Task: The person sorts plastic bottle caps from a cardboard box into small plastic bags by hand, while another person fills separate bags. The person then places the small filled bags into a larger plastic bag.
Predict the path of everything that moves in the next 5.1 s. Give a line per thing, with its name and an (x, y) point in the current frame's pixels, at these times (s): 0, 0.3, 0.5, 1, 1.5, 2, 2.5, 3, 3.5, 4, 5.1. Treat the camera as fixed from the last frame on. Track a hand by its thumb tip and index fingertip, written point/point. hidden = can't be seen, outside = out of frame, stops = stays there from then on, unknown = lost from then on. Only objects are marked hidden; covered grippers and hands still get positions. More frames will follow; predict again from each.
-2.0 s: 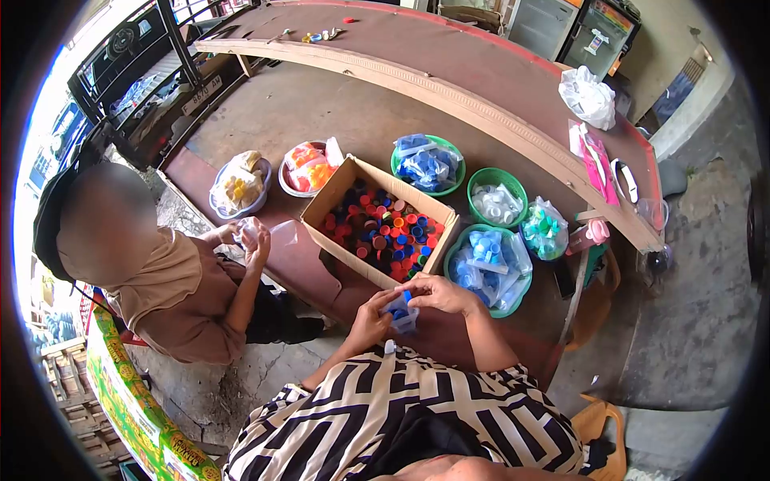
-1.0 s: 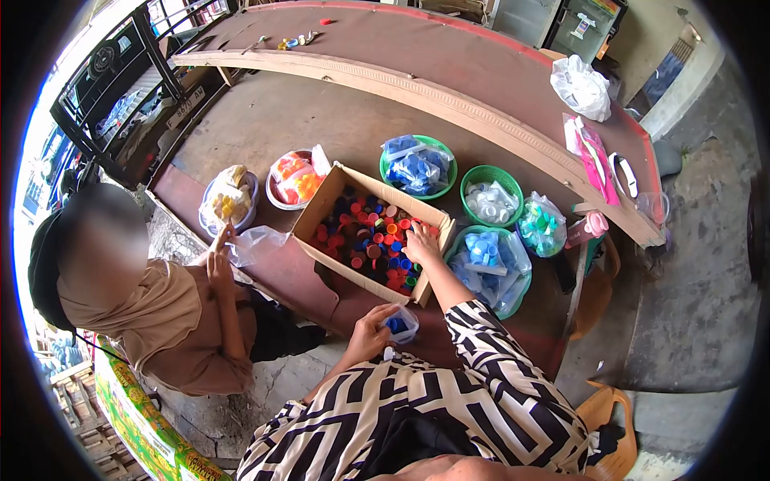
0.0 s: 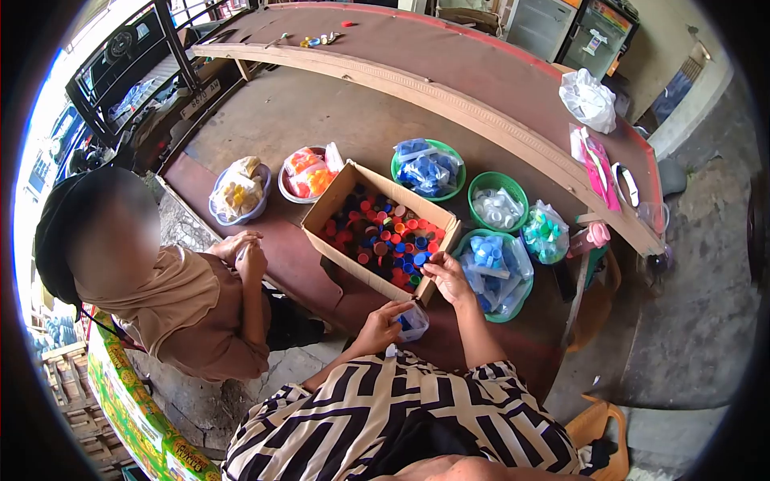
small clear bag of blue caps: (411, 322) (411, 325) (410, 325) (410, 325) (411, 328) (408, 328) (417, 341) (416, 353) (410, 352) (404, 338) (400, 316)
pink pack of plastic bags: (596, 166) (596, 166) (596, 166) (596, 166) (594, 158) (591, 155) (639, 151) (367, 278) (339, 299) stops
blue bottle cap: (420, 259) (426, 281) (427, 290) hidden hidden hidden hidden hidden hidden hidden hidden
left hand: (395, 324)/(412, 302) (394, 327)/(412, 305) (395, 326)/(410, 304) (398, 324)/(412, 303) (396, 331)/(413, 309) (391, 332)/(408, 310) (397, 342)/(421, 322) (397, 356)/(422, 339) (389, 354)/(411, 335) (383, 340)/(405, 320) (382, 319)/(399, 297)
right hand: (426, 263)/(430, 256) (435, 284)/(436, 271) (434, 296)/(432, 279) (430, 318)/(422, 304) (604, 170)/(612, 163) (605, 173)/(607, 163) (672, 139)/(667, 119) (381, 263)/(363, 250) (397, 250)/(394, 245) (420, 254)/(416, 252) (389, 236)/(381, 234)

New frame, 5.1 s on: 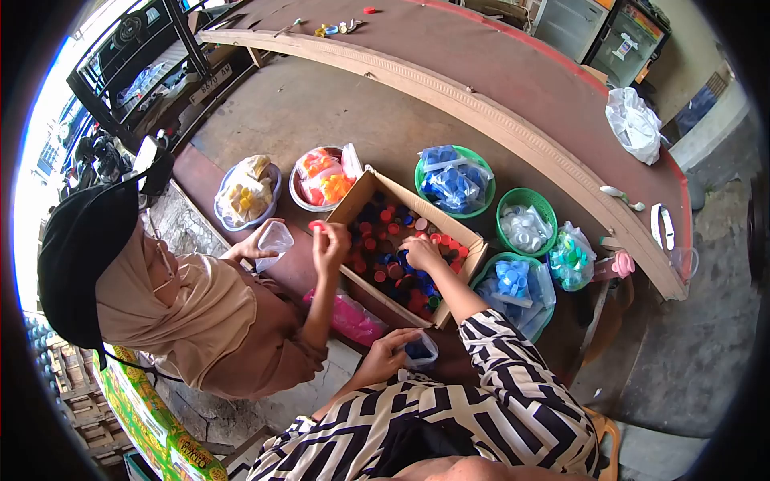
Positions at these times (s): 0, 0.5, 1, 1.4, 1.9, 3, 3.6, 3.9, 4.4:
blue bottle cap: hidden hidden (417, 258) (439, 312) hidden hidden hidden hidden hidden
right hand: (409, 252)/(401, 248) (407, 226)/(400, 218) (423, 262)/(425, 253) (444, 319)/(449, 307) (444, 315)/(444, 310) (437, 272)/(443, 262) (432, 351)/(434, 336) (444, 328)/(444, 324) (425, 294)/(425, 292)

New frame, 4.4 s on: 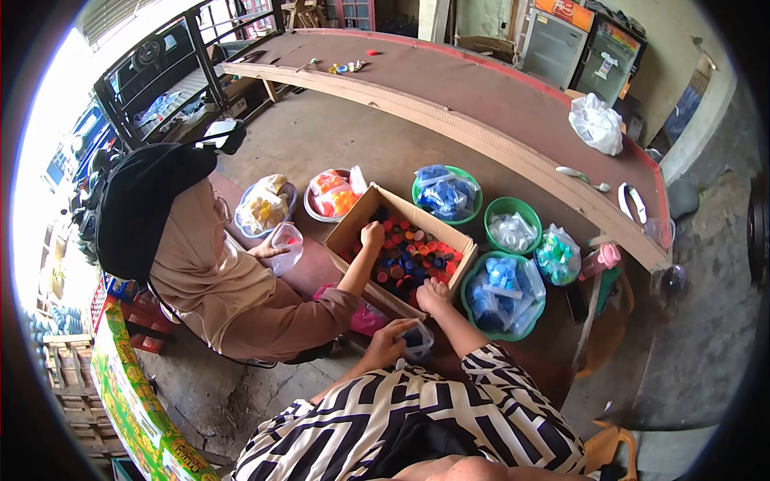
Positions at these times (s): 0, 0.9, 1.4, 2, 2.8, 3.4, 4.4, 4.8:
small clear bag of blue caps: (416, 340) (415, 344) (416, 349) (418, 372) (400, 369) (459, 339) (469, 324) (442, 345)
left hand: (400, 341)/(415, 319) (404, 332)/(417, 319) (416, 377)/(411, 313) (409, 388)/(419, 371) (391, 378)/(396, 363) (446, 354)/(446, 335) (448, 330)/(438, 326) (429, 338)/(422, 343)
right hand: (423, 291)/(424, 291) (420, 350)/(420, 339) (423, 360)/(426, 352) (434, 364)/(441, 361) (414, 361)/(418, 358) (465, 342)/(470, 329) (476, 337)/(475, 334) (440, 360)/(451, 350)

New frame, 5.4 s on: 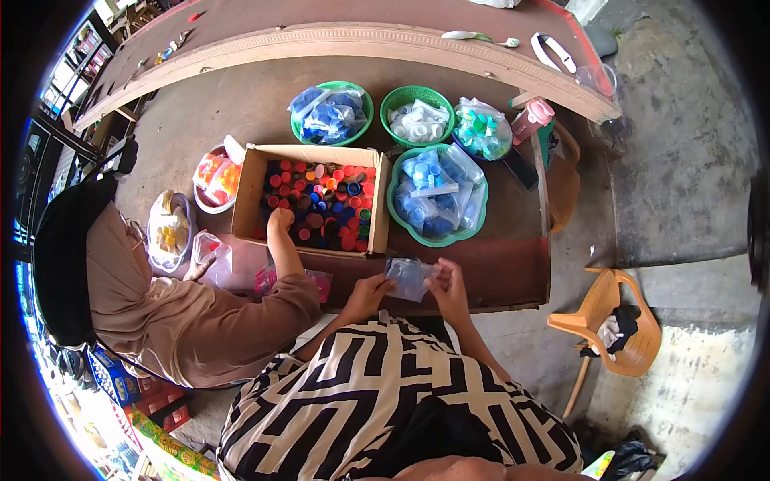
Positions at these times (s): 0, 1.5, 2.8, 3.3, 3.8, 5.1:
small clear bag of blue caps: (408, 279) (403, 255) (408, 290) (409, 286) (404, 285) (411, 272)
left hand: (393, 278)/(390, 284) (391, 251)/(385, 259) (397, 314)/(391, 295) (393, 305)/(391, 299) (394, 287)/(386, 280) (331, 200)/(330, 198)
right hand: (425, 279)/(437, 265) (416, 267)/(424, 255) (412, 325)/(400, 308) (415, 310)/(416, 299) (414, 304)/(417, 291) (410, 267)/(418, 267)

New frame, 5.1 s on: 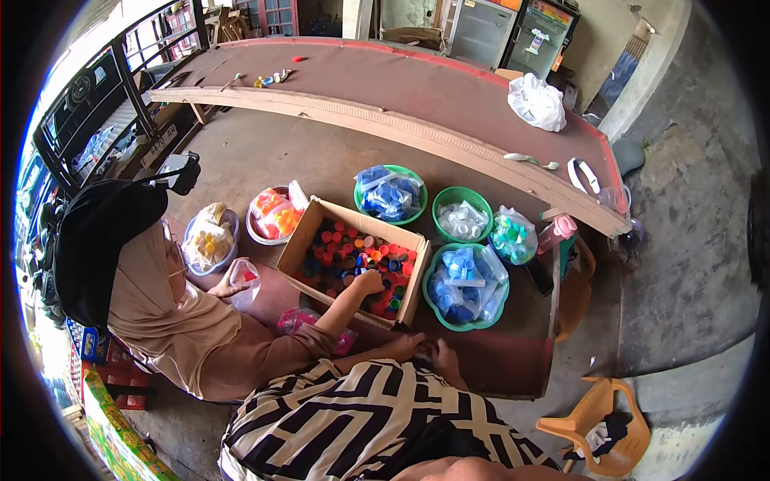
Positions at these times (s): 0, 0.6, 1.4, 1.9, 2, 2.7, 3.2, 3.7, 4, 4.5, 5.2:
small clear bag of blue caps: (425, 350) (423, 349) (445, 314) (435, 233) (425, 215) (385, 190) stops
pink pack of plastic bags: (307, 325) (307, 325) (307, 325) (307, 325) (307, 325) (307, 325) (307, 325) (307, 325) (307, 325) (315, 330) (356, 342)
left hand: (367, 270)/(366, 268) (422, 335)/(425, 329) (447, 321)/(437, 301) (405, 295)/(400, 293) (402, 295)/(399, 295) (411, 292)/(405, 289) (412, 292)/(405, 291) (406, 312)/(405, 301) (374, 336)/(376, 325) (341, 341)/(342, 333) (363, 332)/(362, 327)
right hand: (428, 343)/(434, 345) (425, 355)/(429, 334) (443, 328)/(455, 303) (434, 233)/(450, 221) (423, 213)/(436, 203) (392, 177)/(412, 157) (386, 212)/(391, 183) (393, 286)/(392, 281) (394, 294)/(393, 287) (392, 291)/(390, 287) (379, 340)/(381, 335)

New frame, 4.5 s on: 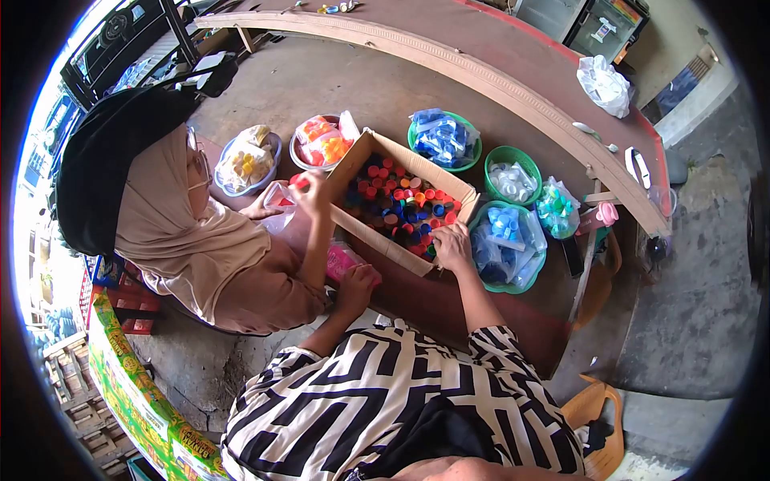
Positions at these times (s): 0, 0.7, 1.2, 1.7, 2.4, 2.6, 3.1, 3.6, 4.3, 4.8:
pink pack of plastic bags: (346, 265) (391, 283) (420, 291) (406, 287) (429, 292) (431, 294) (431, 301) (383, 277) (374, 284) (374, 284)
empty clear plastic bag: hidden hidden hidden hidden (423, 275) (428, 279) (469, 306) (497, 300) (450, 298) (459, 302)
left hand: (372, 280)/(374, 272) (399, 273)/(399, 268) (413, 276)/(415, 269) (428, 298)/(431, 291) (421, 287)/(420, 281) (418, 283)/(417, 278) (413, 280)/(410, 278) (388, 263)/(383, 259) (446, 302)/(442, 293) (442, 292)/(436, 269)
right hand: (434, 237)/(432, 232) (415, 284)/(419, 279) (424, 293)/(425, 287) (417, 301)/(422, 291) (431, 291)/(436, 288) (432, 291)/(439, 289) (494, 280)/(497, 277) (539, 275)/(539, 277) (461, 301)/(463, 296) (488, 290)/(499, 295)

